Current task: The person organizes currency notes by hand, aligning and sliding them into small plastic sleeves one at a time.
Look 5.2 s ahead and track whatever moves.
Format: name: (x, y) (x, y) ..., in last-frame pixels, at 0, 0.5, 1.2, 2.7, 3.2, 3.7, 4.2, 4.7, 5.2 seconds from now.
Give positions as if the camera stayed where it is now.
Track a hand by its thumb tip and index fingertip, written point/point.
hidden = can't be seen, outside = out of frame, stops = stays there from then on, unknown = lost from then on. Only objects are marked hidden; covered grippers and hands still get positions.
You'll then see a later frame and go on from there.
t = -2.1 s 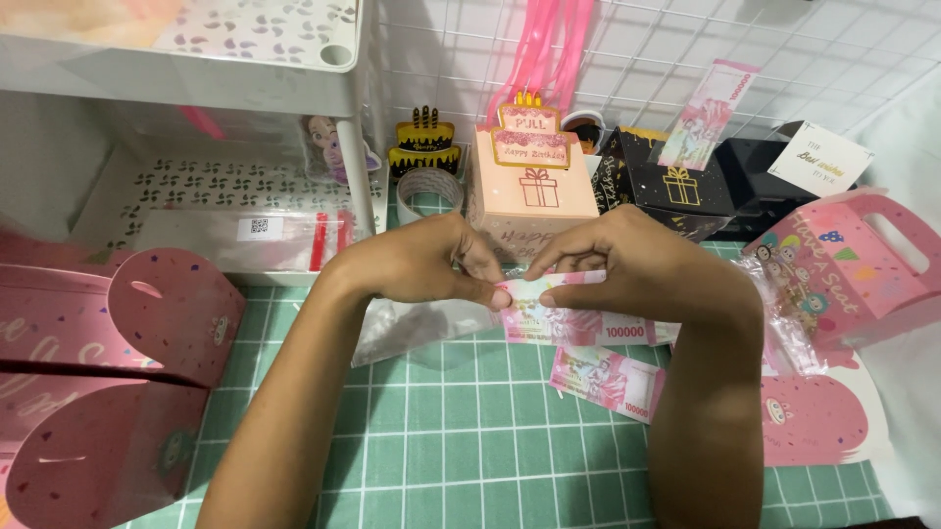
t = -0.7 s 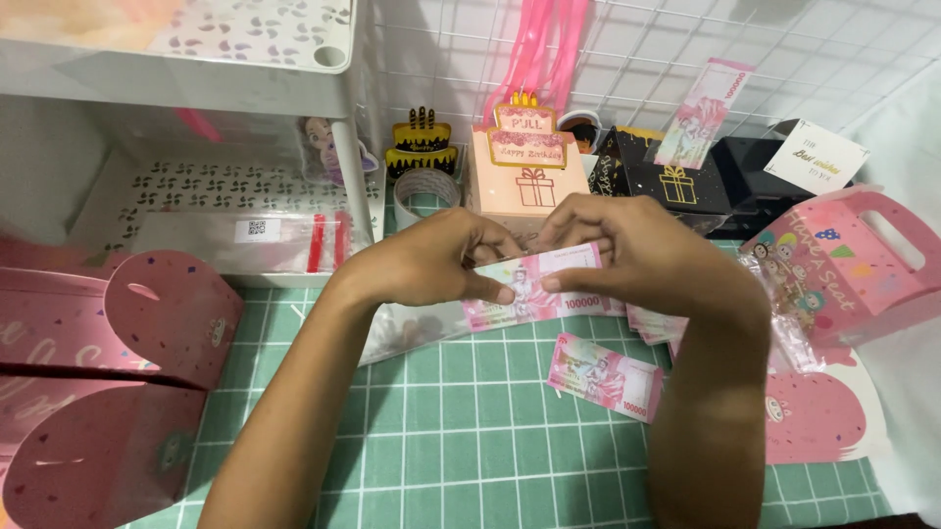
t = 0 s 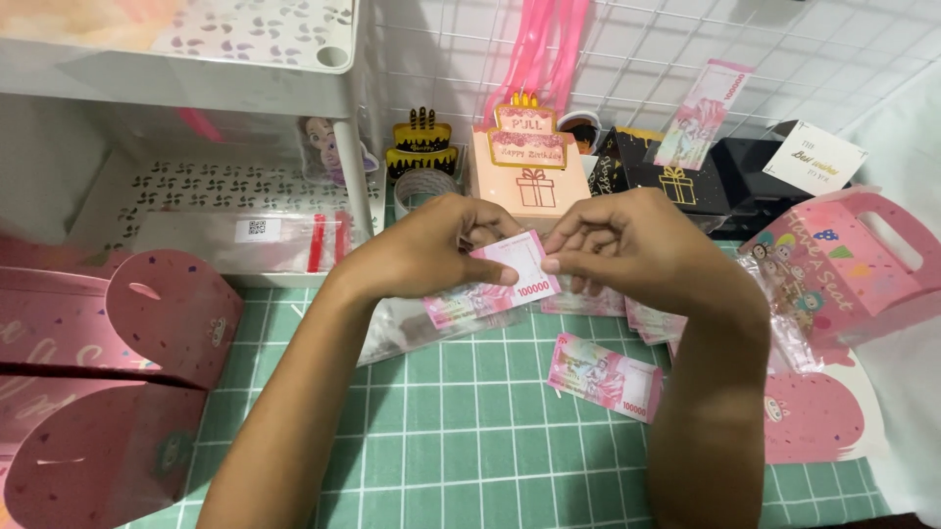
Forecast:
pink 100000 banknote: (493, 282) (476, 274) (493, 256) (582, 271) (682, 308) stops
clear plastic sleeve: (478, 287) (472, 278) (497, 252) (581, 271) (690, 306) (697, 309) stops
pink 100000 banknote: (606, 376) (606, 376) (606, 376) (606, 376) (606, 376) (607, 370) (603, 351) (606, 327) (535, 302)
clear plastic sleeve: (419, 328) (419, 328) (419, 328) (419, 328) (419, 328) (419, 328) (419, 328) (479, 323) (455, 327)
left hand: (519, 281)/(522, 261) (525, 258)/(539, 233) (541, 184)/(560, 199) (554, 300)/(540, 287) (556, 348)/(562, 336) (563, 372)/(571, 337) (547, 330)/(549, 321) (481, 308)/(473, 278) (454, 295)/(456, 286)
right hand: (542, 270)/(544, 271) (531, 266)/(534, 260) (537, 244)/(533, 224) (630, 248)/(645, 187) (717, 316)/(747, 286) (596, 392)/(609, 339) (605, 350)/(604, 341) (606, 327)/(604, 318) (539, 325)/(557, 286)

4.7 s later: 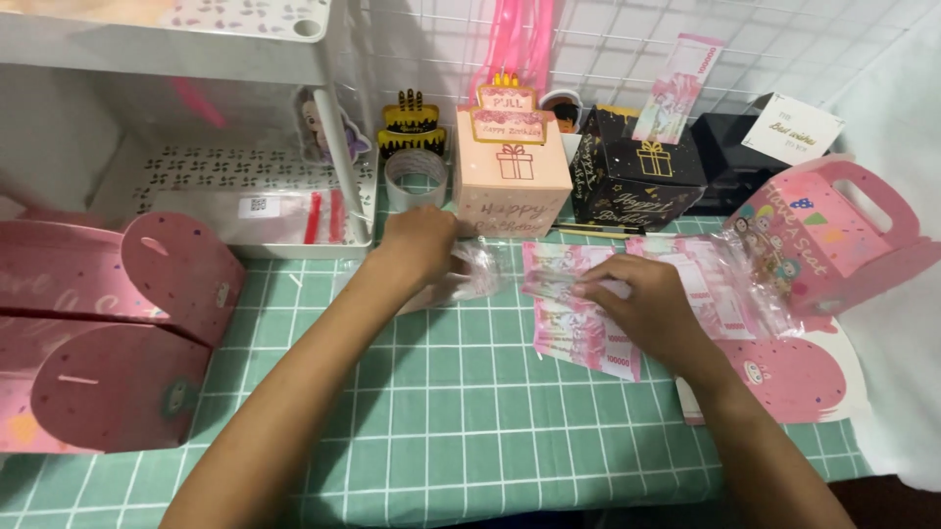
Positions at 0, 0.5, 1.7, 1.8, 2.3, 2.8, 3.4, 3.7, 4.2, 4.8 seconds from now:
pink 100000 banknote: (576, 287) (509, 263) (497, 258) (495, 257) (490, 263) (491, 258) (501, 251) (493, 262) (495, 253) (523, 232)
clear plastic sleeve: (448, 273) (434, 282) (422, 268) (422, 268) (420, 266) (419, 261) (420, 258) (419, 256) (423, 257) (427, 251)
left hand: (463, 274)/(456, 247) (438, 263)/(440, 255) (414, 252)/(431, 241) (410, 255)/(429, 240) (419, 236)/(431, 244) (435, 270)/(436, 243) (435, 252)/(435, 235) (430, 252)/(432, 231) (432, 251)/(436, 250) (426, 250)/(434, 261)
right hand: (579, 288)/(577, 280) (514, 285)/(531, 250) (494, 273)/(504, 258) (491, 273)/(498, 267) (494, 272)/(499, 265) (493, 266)/(498, 264) (503, 263)/(527, 235) (500, 261)/(509, 260) (505, 252)/(506, 256) (530, 231)/(574, 201)

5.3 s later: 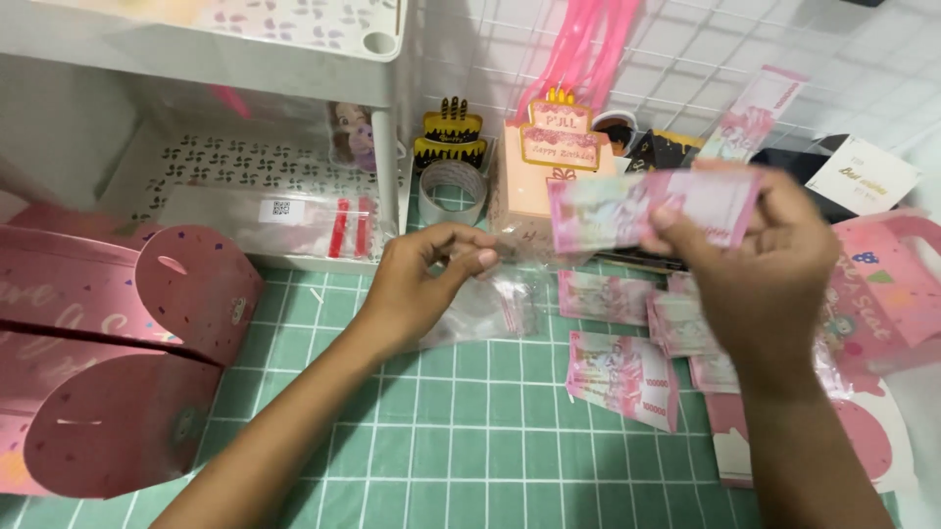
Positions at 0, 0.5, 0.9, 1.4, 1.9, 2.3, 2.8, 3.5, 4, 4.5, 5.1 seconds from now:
pink 100000 banknote: (654, 210) (741, 138) (696, 164) (702, 141) (666, 179) (622, 212) (599, 227) (594, 232) (598, 233) (597, 239) (572, 239)
clear plastic sleeve: (493, 257) (541, 203) (553, 202) (543, 202) (536, 206) (526, 225) (525, 244) (534, 252) stops
left hand: (494, 255)/(501, 245) (567, 179)/(562, 164) (580, 176)/(577, 169) (565, 179)/(565, 167) (560, 174)/(558, 173) (570, 195)/(561, 208) (562, 249)/(547, 250) (571, 262)/(561, 255) (560, 271)/(562, 247) (552, 275)/(556, 251) (567, 260)/(559, 236)
right hand: (673, 216)/(697, 197) (743, 136)/(752, 134) (704, 158)/(706, 145) (703, 132)/(712, 140) (668, 176)/(678, 163) (623, 209)/(627, 197) (628, 202)/(628, 193) (637, 204)/(640, 196) (660, 205)/(672, 200) (661, 211)/(666, 210) (640, 213)/(645, 205)

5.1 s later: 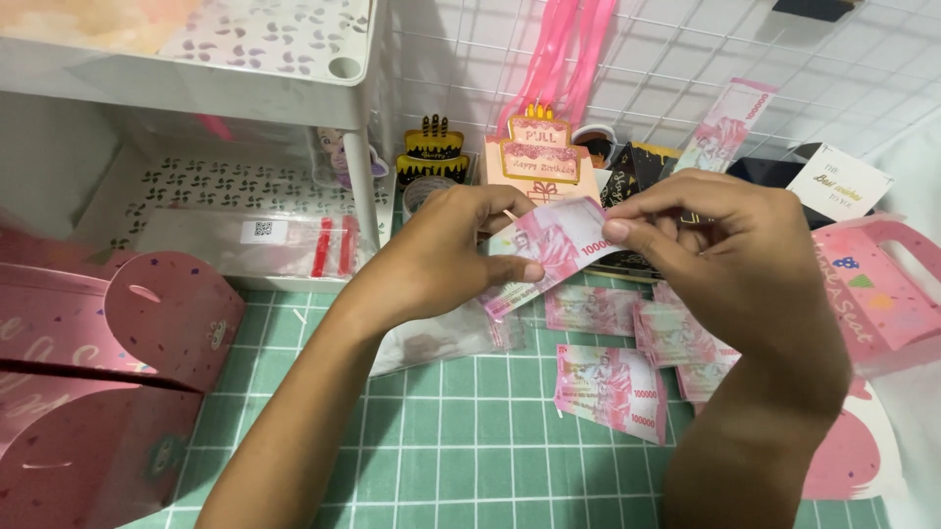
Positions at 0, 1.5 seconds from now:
pink 100000 banknote: (547, 254) (511, 266)
left hand: (544, 275)/(535, 251) (555, 252)/(558, 225)
right hand: (613, 227)/(617, 219) (559, 231)/(556, 211)

